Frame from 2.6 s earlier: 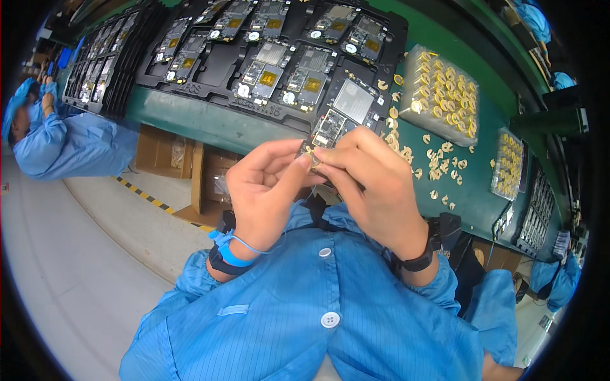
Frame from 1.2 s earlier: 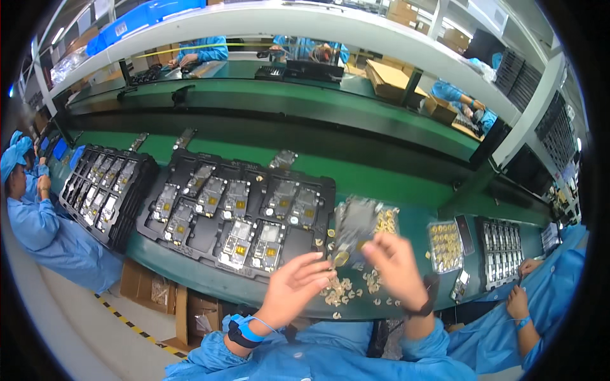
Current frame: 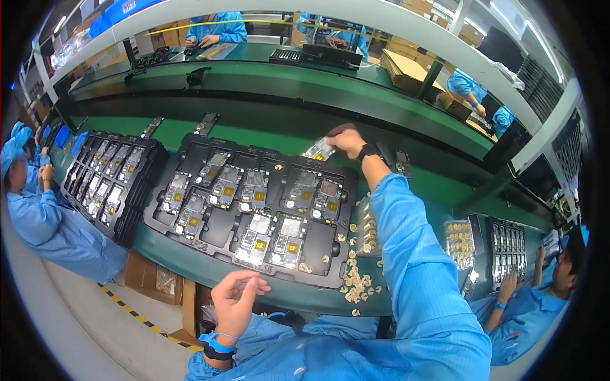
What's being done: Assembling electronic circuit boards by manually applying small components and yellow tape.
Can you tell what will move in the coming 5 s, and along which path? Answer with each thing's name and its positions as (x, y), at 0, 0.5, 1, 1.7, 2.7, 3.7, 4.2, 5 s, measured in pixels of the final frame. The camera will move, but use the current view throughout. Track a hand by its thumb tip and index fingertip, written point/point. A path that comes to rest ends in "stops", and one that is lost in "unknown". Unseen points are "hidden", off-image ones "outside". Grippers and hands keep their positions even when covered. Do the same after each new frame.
dark circuit board: (319, 150) (372, 188) (364, 275) (325, 293) (346, 314) (358, 315) stops
yellow-rimmed coin cell: hidden hidden hidden hidden (395, 254) (362, 296) (359, 298) (354, 299)
left hand: (255, 280)/(257, 274) (319, 285)/(313, 260) (355, 302)/(356, 283) (316, 288)/(316, 276) (347, 300)/(350, 297) (356, 300)/(357, 301) (354, 302)/(356, 303) (349, 301)/(351, 301)
right hand: (324, 142)/(327, 136) (398, 172)/(395, 160) (399, 267)/(396, 247) (380, 285)/(381, 280) (401, 259)/(400, 256) (371, 303)/(370, 298) (367, 305)/(367, 302) (382, 303)/(385, 301)

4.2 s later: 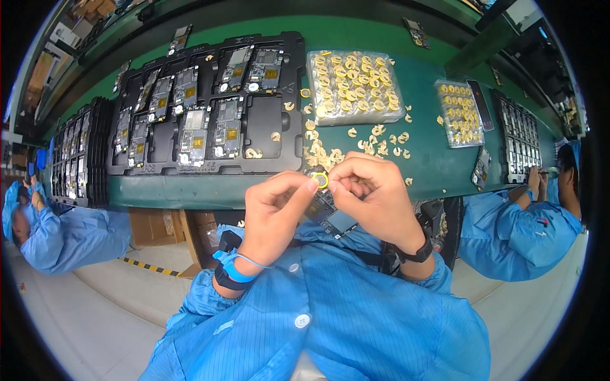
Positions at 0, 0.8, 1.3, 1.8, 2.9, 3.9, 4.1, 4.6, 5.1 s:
dark circuit board: (329, 208) (329, 202) (332, 196) (329, 209) (329, 204) (329, 164) (330, 157) stops
yellow-rimmed coin cell: (319, 180) (313, 183) (321, 178) (313, 184) (326, 186) (327, 192) (315, 196) stops
left hand: (313, 187)/(319, 188) (305, 186)/(310, 186) (310, 185)/(313, 180) (303, 185)/(312, 187) (314, 198)/(318, 172) (304, 197)/(307, 182) stops
right hand: (332, 189)/(332, 185) (352, 184)/(355, 181) (343, 187)/(344, 168) (335, 193)/(332, 185) (338, 186)/(340, 182) (340, 196)/(345, 191) (329, 195)/(330, 195) (323, 191)/(325, 190) (323, 191)/(326, 190)

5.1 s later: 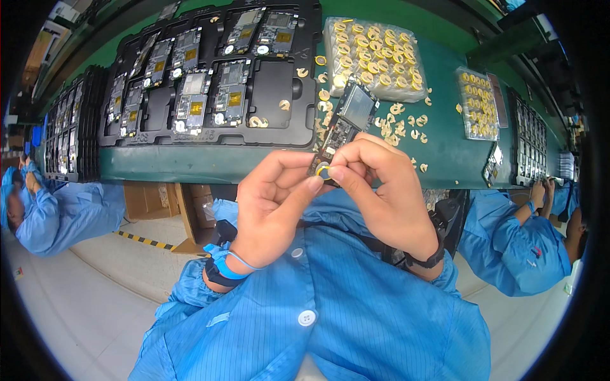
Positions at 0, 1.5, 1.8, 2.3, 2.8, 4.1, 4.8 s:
dark circuit board: (345, 129) (342, 126) (339, 130) (343, 128) (354, 72) hidden (450, 13)
dark circuit board: outside outside outside outside outside outside (272, 125)
yellow-rimmed coin cell: (324, 172) (318, 165) (315, 164) (314, 166) (329, 120) hidden hidden
left hand: (315, 179)/(318, 159) (313, 174)/(314, 158) (305, 169)/(308, 156) (310, 172)/(311, 157) (324, 133)/(318, 111) (269, 148)/(273, 131) (248, 162)/(237, 133)
right hand: (338, 171)/(340, 170) (333, 169)/(339, 169) (327, 170)/(331, 167) (327, 170)/(345, 159) (363, 111)/(375, 121) outside (379, 83)/(385, 70)

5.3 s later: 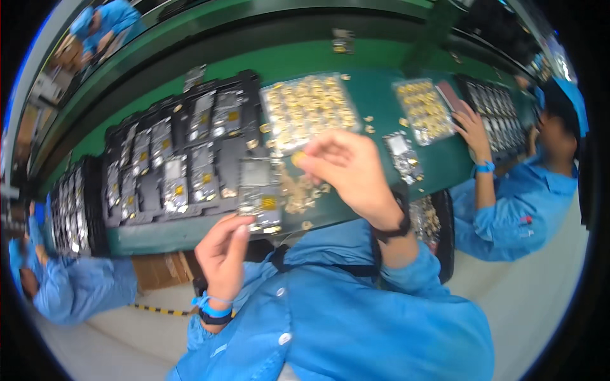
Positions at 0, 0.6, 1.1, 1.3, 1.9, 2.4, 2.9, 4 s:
dark circuit board: (259, 195) (286, 195) (284, 197) (289, 199) (278, 201) (265, 199) (285, 197) (269, 176)
yellow-rimmed coin cell: (299, 159) (275, 224) (274, 218) (272, 217) (266, 226) (271, 237) (273, 231) (270, 224)
left hand: (244, 229)/(249, 223) (272, 233)/(271, 227) (273, 230)/(273, 221) (267, 225)/(278, 222) (257, 228)/(261, 222) (257, 237)/(258, 225) (268, 237)/(270, 232) (268, 232)/(255, 199)
right hand: (304, 163)/(306, 156) (285, 229)/(280, 216) (286, 225)/(282, 216) (289, 235)/(279, 224) (335, 181)/(330, 174) (283, 236)/(272, 228) (293, 246)/(278, 235) (278, 224)/(275, 216)

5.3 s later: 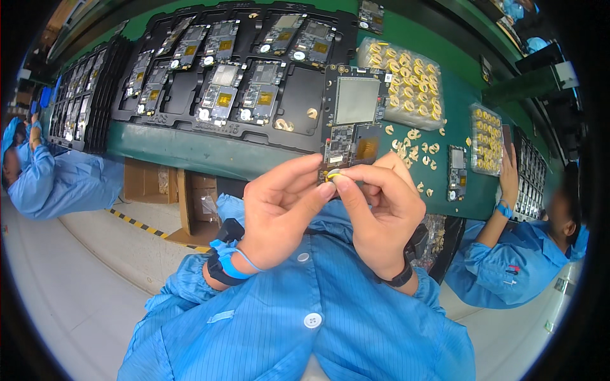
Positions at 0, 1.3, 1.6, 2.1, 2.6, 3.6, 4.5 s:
dark circuit board: (354, 122) (357, 121) (353, 119) (345, 115) (327, 119) (335, 117) outside
yellow-rimmed coin cell: (333, 176) (334, 176) (328, 173) (325, 171) (320, 170) (320, 170) (421, 10)
left hand: (327, 191)/(327, 155) (322, 192)/(323, 157) (317, 190)/(317, 154) (314, 182)/(318, 149) (306, 166)/(314, 144) (304, 171)/(306, 148) (326, 167)/(325, 127)
right hand: (337, 183)/(346, 171) (337, 185)/(347, 173) (333, 188)/(343, 177) (333, 184)/(337, 166) (332, 191)/(330, 159) (331, 185)/(328, 164) (414, 25)/(419, 34)

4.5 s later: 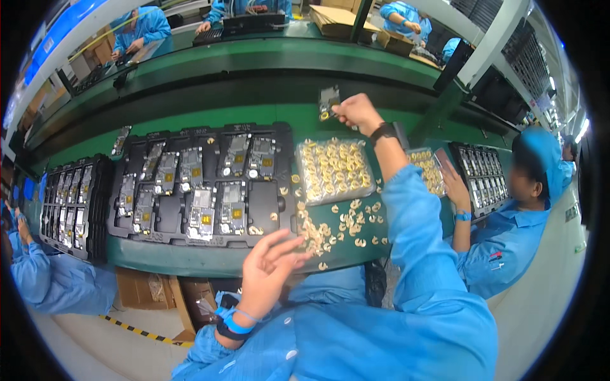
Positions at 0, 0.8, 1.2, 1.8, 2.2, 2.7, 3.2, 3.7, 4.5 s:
dark circuit board: (329, 102) (328, 120) stops
dark circuit board: hidden (347, 124) (274, 215) (270, 233) (305, 248) (298, 241) stops
yellow-rimmed coin cell: (324, 116) (330, 134) stops
yellow-rimmed coin cell: hidden hidden hidden (316, 162) (298, 251) (292, 254) (294, 256) (291, 256) (296, 264)
left hand: (291, 254)/(283, 226) (298, 255)/(298, 240) (271, 245)/(270, 233) (261, 251)/(268, 244) (291, 254)/(300, 258) (290, 258)/(297, 256) (292, 260)/(299, 258) (297, 260)/(307, 259) (301, 268)/(302, 260)
right hand: (332, 110)/(338, 116) (351, 129)/(354, 125) (313, 185)/(314, 181) (320, 167)/(321, 164) (311, 254)/(308, 249) (307, 256)/(304, 251) (307, 256)/(305, 252) (303, 258)/(303, 254) (314, 269)/(307, 258)

